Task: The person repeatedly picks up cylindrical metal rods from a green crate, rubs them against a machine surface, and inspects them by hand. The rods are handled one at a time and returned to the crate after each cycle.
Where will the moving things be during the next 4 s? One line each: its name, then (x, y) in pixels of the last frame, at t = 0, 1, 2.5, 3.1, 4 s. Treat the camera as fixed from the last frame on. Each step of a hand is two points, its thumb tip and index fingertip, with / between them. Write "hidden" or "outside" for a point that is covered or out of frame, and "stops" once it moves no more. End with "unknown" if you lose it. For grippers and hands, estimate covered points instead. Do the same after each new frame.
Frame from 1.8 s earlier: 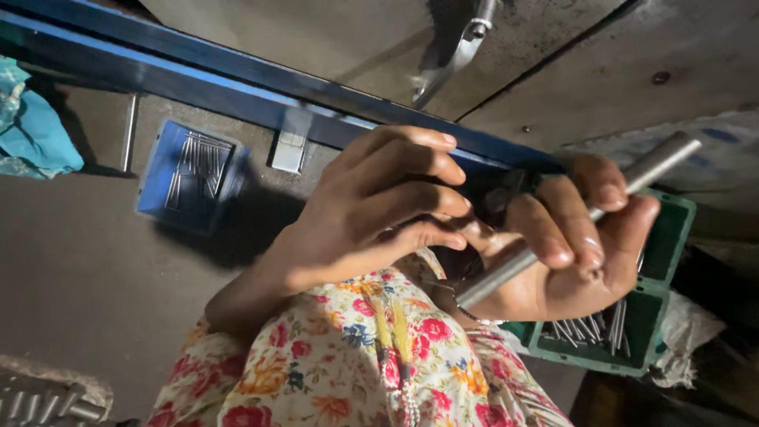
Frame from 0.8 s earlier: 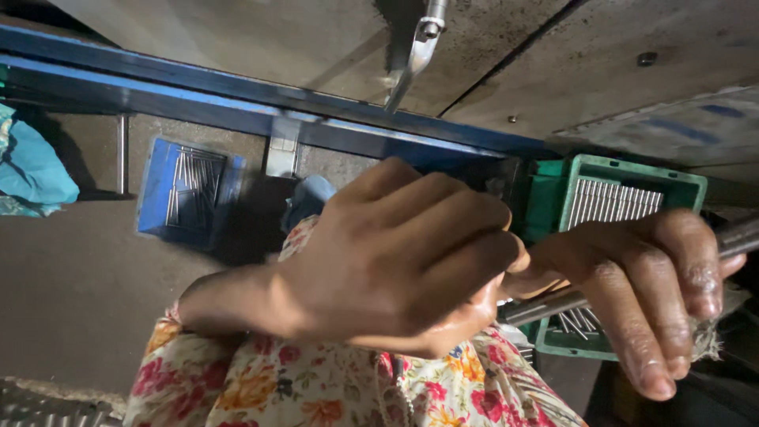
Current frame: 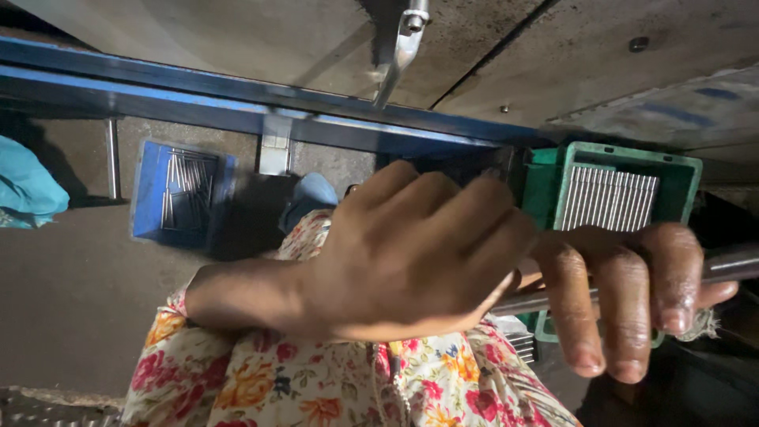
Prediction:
steel rod: (646, 282) (636, 273) (624, 285) (612, 280) (575, 231)
sliding machine door with metal handle: (302, 42) (302, 42) (302, 42) (302, 42) outside
left hand: (513, 238)/(491, 237) (505, 279)/(503, 248) (487, 267)/(507, 244) (466, 264)/(480, 242) (399, 42)/(389, 13)
right hand: (726, 282)/(670, 321) (719, 264)/(722, 294) (700, 285)/(659, 307) (705, 275)/(678, 281) (642, 208)/(627, 207)

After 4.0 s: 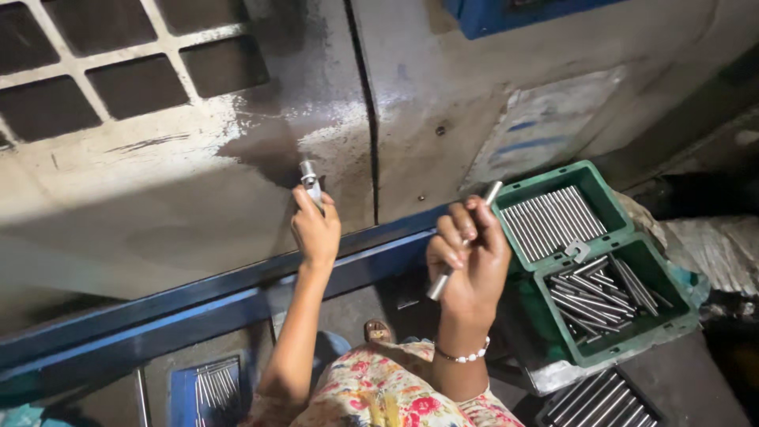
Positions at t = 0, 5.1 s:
sliding machine door with metal handle: (202, 160) (166, 235)
left hand: (324, 196)/(309, 185) (159, 236)/(152, 255)
right hand: (489, 206)/(477, 209) (613, 136)/(612, 137)

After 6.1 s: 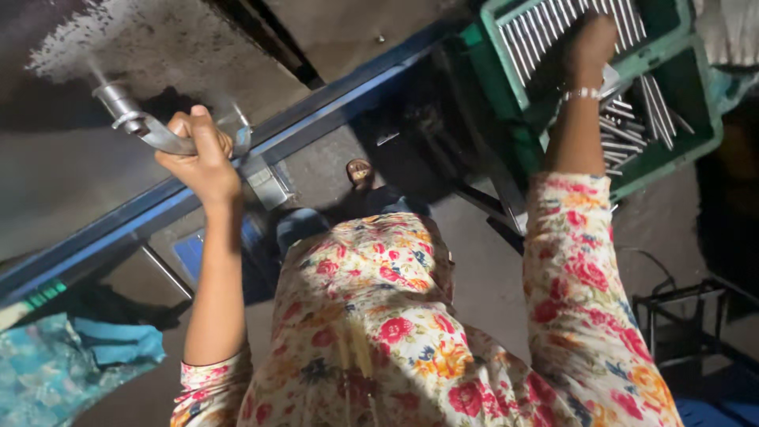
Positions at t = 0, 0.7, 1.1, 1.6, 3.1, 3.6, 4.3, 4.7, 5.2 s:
steel rod: hidden hidden hidden (594, 150) (525, 114) (356, 136) (298, 130) (342, 150) (329, 312)
sliding machine door with metal handle: (119, 101) (16, 159) (52, 144) (174, 86) (175, 86) (50, 193) stops
left hand: (197, 108)/(201, 147) (96, 168)/(105, 199) (137, 135)/(137, 175) (244, 83)/(230, 123) (272, 109)/(235, 96) (326, 217)/(316, 201) (179, 225)/(185, 210) (251, 261)/(219, 260) (367, 370)/(163, 421)

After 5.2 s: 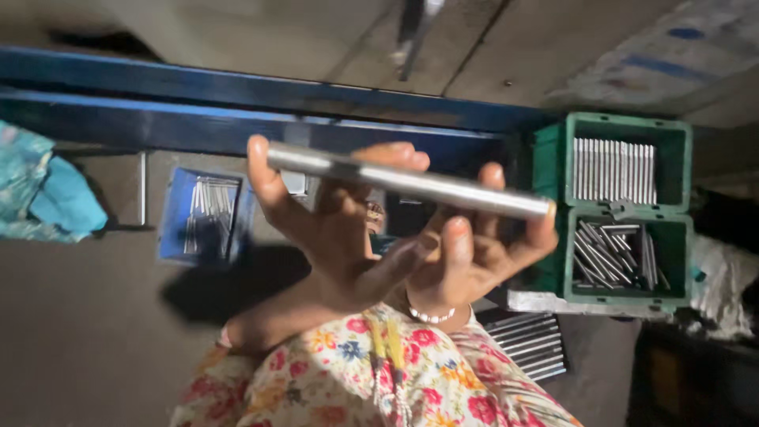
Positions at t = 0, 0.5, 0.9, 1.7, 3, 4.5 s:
steel rod: (409, 183) (410, 342) (304, 340) outside outside outside
left hand: (420, 233)/(263, 152) (348, 387)/(303, 359) (299, 421)/(273, 404) outside outside/(105, 405) outside
right hand: (456, 228)/(538, 204) (413, 366)/(531, 320) (306, 347)/(348, 237) outside/(224, 322) outside outside

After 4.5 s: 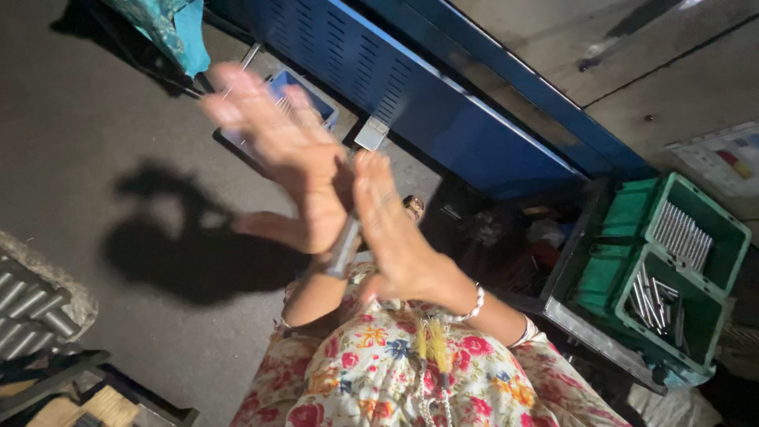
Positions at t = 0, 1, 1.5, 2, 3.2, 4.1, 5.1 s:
steel rod: (352, 231) (392, 134) (406, 152) (396, 167) (392, 137) (396, 172) (380, 199)
left hand: (223, 235)/(232, 98) (337, 135)/(418, 94) (338, 127)/(404, 91) (355, 128)/(399, 94) (322, 121)/(379, 79) (326, 126)/(392, 92) (307, 128)/(388, 75)
right hand: (367, 300)/(366, 167) (370, 103)/(408, 5) (356, 150)/(394, 66) (511, 205)/(544, 146) (497, 194)/(509, 130) (491, 205)/(499, 142) (443, 206)/(444, 189)

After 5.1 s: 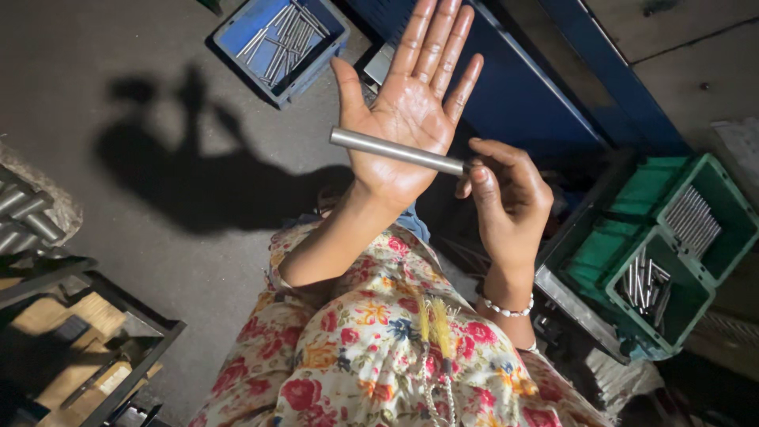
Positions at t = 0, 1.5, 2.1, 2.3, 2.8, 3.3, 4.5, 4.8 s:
steel rod: (401, 152) (421, 141) (428, 125) (432, 114) (442, 114) (451, 113) (452, 125) (443, 129)
left hand: (325, 56)/outside (341, 67)/(437, 16) (339, 63)/(457, 19) (341, 64)/(460, 24) (341, 65)/(463, 24) (351, 63)/(468, 28) (360, 68)/(477, 38) (354, 65)/(474, 33)
right hand: (471, 168)/(475, 148) (489, 161)/(503, 134) (501, 158)/(496, 160) (508, 158)/(491, 175) (486, 166)/(509, 154) (486, 167)/(514, 160) (483, 179)/(502, 167) (490, 187)/(498, 170)

